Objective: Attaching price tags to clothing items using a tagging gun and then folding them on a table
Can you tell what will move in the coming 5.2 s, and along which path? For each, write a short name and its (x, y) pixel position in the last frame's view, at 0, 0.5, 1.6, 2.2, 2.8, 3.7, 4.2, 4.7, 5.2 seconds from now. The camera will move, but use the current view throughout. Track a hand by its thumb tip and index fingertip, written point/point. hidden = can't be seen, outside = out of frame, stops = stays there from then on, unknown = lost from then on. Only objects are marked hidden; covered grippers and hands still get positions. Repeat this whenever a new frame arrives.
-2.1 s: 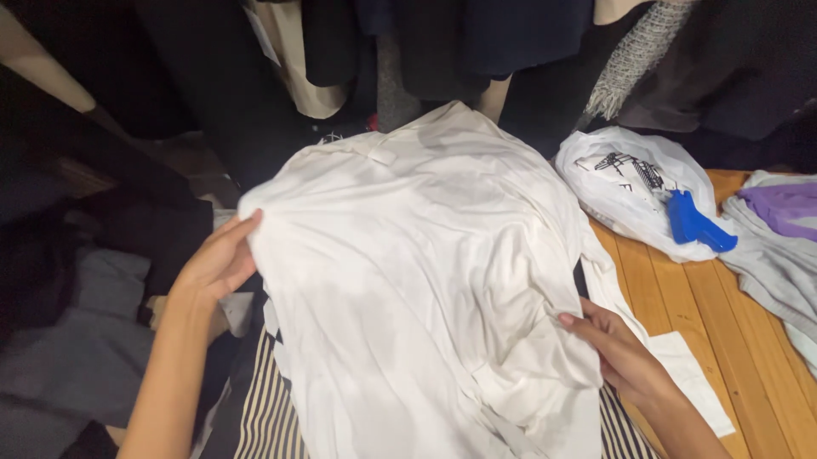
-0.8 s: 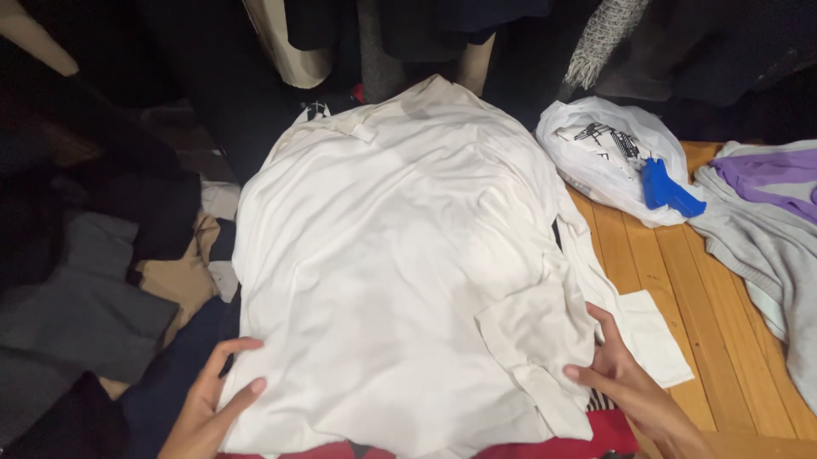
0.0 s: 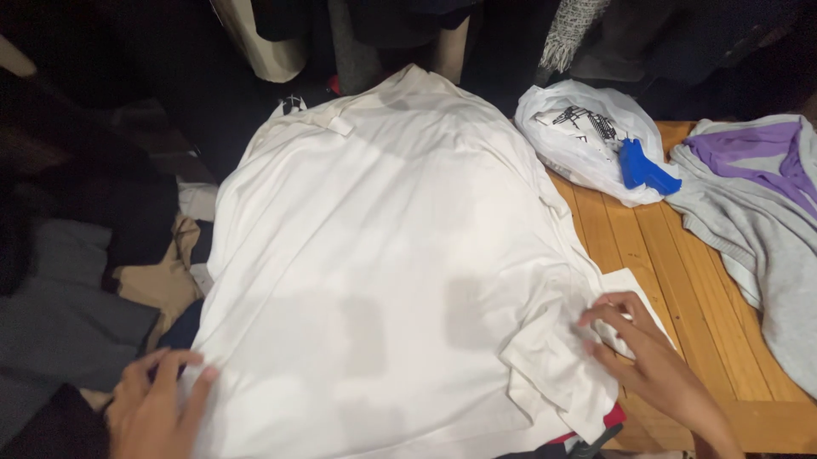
white long-sleeve shirt: (389, 268) (387, 268) (404, 226) (397, 221) (395, 217) (401, 240) (408, 249) (402, 240) (408, 234)
left hand: (208, 376)/(197, 360) (329, 271)/(318, 251) (298, 129)/(295, 114) (281, 75)/(280, 77) (308, 83)/(298, 81) (365, 165)/(339, 149) (479, 190)/(449, 166) (531, 206)/(493, 159) (551, 250)/(542, 191)
right hand: (587, 346)/(577, 329) (599, 389)/(571, 370) (461, 93)/(465, 78) (477, 58)/(480, 66) (414, 103)/(418, 88) (470, 140)/(459, 129) (537, 201)/(522, 164) (570, 287)/(583, 234) (591, 305)/(594, 293)

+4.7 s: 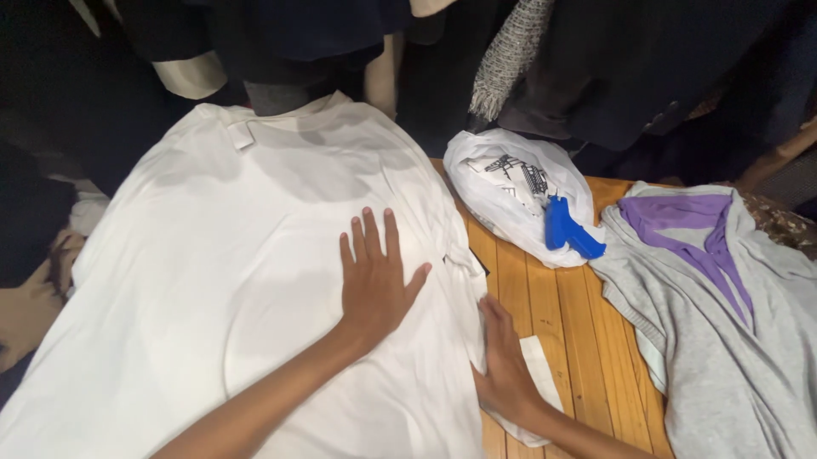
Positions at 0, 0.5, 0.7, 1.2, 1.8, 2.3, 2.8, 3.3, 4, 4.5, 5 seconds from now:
white long-sleeve shirt: (274, 293) (283, 286) (282, 285) (283, 279) (279, 282) (277, 285) (270, 289) (267, 286) (268, 283) stops
left hand: (427, 265)/(387, 213) (440, 318)/(431, 254) (448, 338)/(448, 316) (476, 406)/(456, 411) (476, 386)/(483, 365) (395, 265)/(396, 244) (405, 292)/(416, 253) (405, 295)/(401, 250) (355, 369)/(386, 378) (400, 321)/(415, 298) (409, 291)/(413, 242)
right hand: (459, 358)/(481, 301) (484, 377)/(486, 365) (521, 330)/(523, 321) (534, 323)/(539, 324) (571, 317)/(556, 295) unknown

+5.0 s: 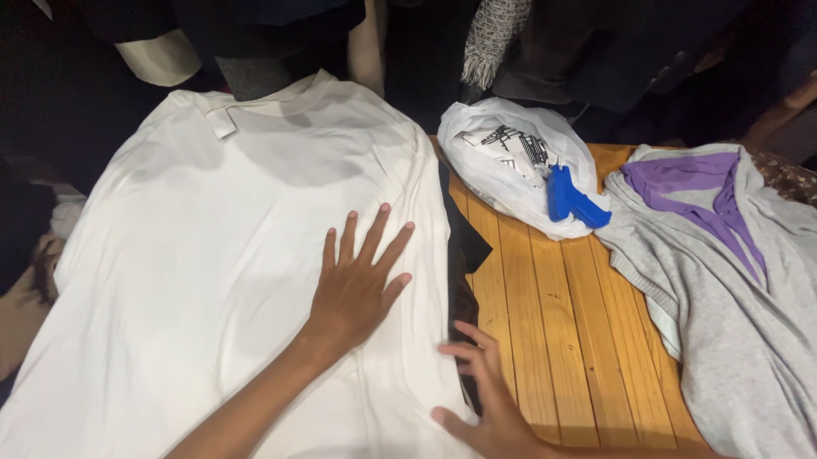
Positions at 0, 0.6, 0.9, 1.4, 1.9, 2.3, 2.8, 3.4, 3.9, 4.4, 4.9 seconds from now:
white long-sleeve shirt: (255, 274) (258, 277) (255, 278) (254, 278) (281, 208) stops
gray cardigan with purple trim: (743, 291) (743, 291) (743, 291) (743, 291) (743, 291) (743, 291) (793, 311) (801, 346) outside outside outside
left hand: (408, 276)/(409, 224) (439, 318)/(436, 259) (441, 318)/(439, 261) (443, 320)/(442, 264) (472, 312)/(472, 266) (549, 309)/(550, 275) (606, 286)/(613, 268) (603, 286)/(598, 277) (607, 286)/(597, 281) (604, 288)/(598, 285) (607, 292)/(606, 288)
right hand: (431, 406)/(435, 350) (453, 414)/(461, 398) (459, 427)/(479, 425) (474, 448)/(515, 458) (550, 333)/(545, 347) (633, 260)/(620, 267) (696, 234)/(721, 211) (715, 230)/(722, 230) (717, 228)/(767, 212) (764, 228)/(768, 215) outside

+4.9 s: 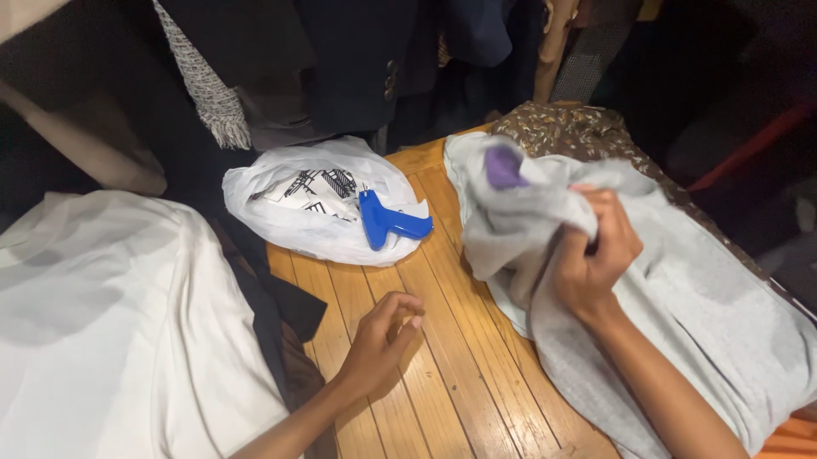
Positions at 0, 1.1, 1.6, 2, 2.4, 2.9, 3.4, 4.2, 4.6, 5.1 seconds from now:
gray cardigan with purple trim: (651, 293) (594, 324) (582, 322) (531, 361) (333, 376) (452, 400) (441, 394) (429, 368) (416, 383) (447, 385)
left hand: (418, 318)/(422, 311) (425, 325)/(439, 319) (420, 342)/(435, 348) (312, 284)/(328, 277) (30, 247)/(100, 227) (270, 368)/(258, 406) (308, 333)/(292, 314) (273, 334)/(279, 318) (236, 306)/(244, 306) (298, 336)/(286, 287)
right hand: (584, 214)/(568, 213) (573, 222)/(571, 173) (572, 203)/(570, 190) (530, 193)/(526, 173) (445, 158)/(440, 137) (505, 341)/(505, 341) (316, 307)/(318, 310) (379, 297)/(373, 284) (329, 342)/(350, 344) (403, 351)/(370, 281)

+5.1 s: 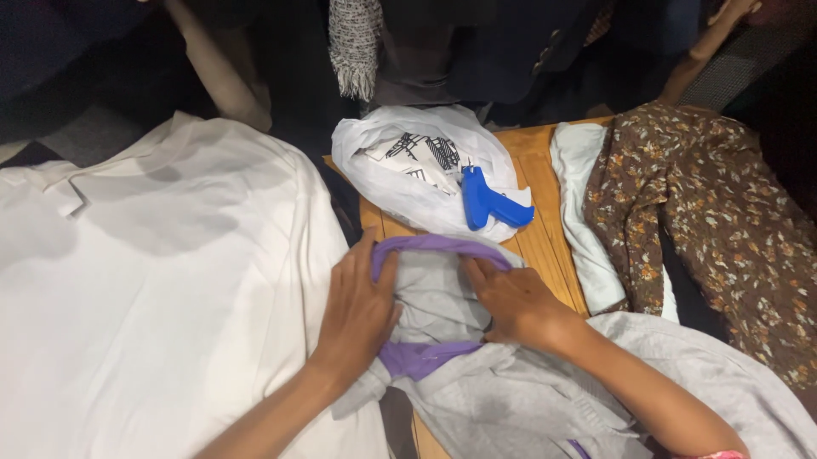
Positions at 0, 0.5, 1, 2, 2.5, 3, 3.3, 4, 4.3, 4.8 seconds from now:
gray cardigan with purple trim: (543, 389) (543, 386) (536, 387) (530, 386) (526, 376) stops
left hand: (393, 304)/(394, 254) (406, 332)/(445, 306) (379, 325)/(386, 341) (454, 316)/(451, 289) (435, 280)/(429, 273) (425, 287)/(420, 279) (436, 297)/(430, 286) (433, 286)/(433, 279) (434, 290)/(434, 285) (431, 296)/(422, 298)
right hand: (491, 342)/(467, 264) (495, 304)/(479, 290) (447, 287)/(455, 294) (462, 301)/(462, 298) (430, 273)/(432, 269) (430, 291)/(429, 274) (428, 275)/(432, 275) (440, 278)/(443, 283) (438, 281)/(445, 288) (439, 296)/(438, 297)

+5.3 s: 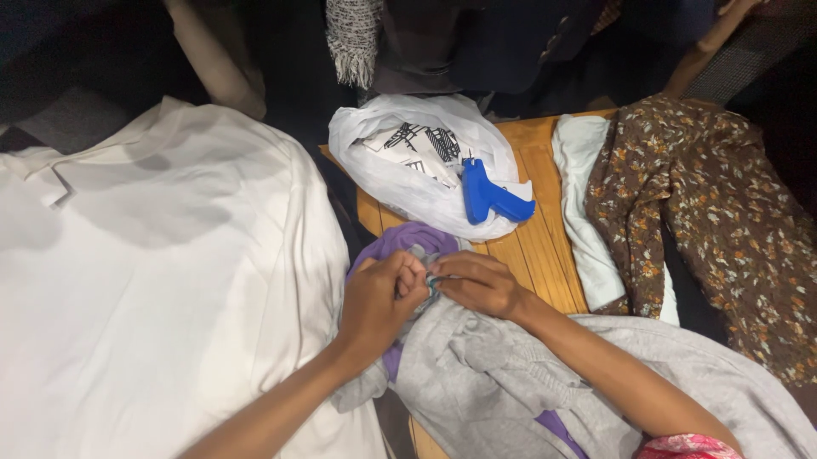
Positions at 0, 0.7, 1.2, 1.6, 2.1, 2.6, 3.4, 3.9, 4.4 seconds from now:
gray cardigan with purple trim: (530, 379) (531, 380) (530, 379) (530, 380) (529, 380) (530, 381) (517, 379) (488, 366) (490, 368)
left hand: (426, 285)/(419, 283) (426, 281)/(427, 277) (432, 293)/(429, 277) (421, 286)/(422, 283) (422, 288)/(422, 283) (424, 293)/(420, 285) (428, 288)/(427, 287) (426, 278)/(431, 277) (425, 282)/(431, 271)
right hand: (434, 282)/(438, 286) (435, 279)/(441, 284) (437, 272)/(443, 278) (435, 267)/(440, 268) (424, 278)/(428, 271) (428, 275)/(430, 273) (450, 189)/(455, 191) (399, 163)/(396, 151) (409, 167)/(408, 151)

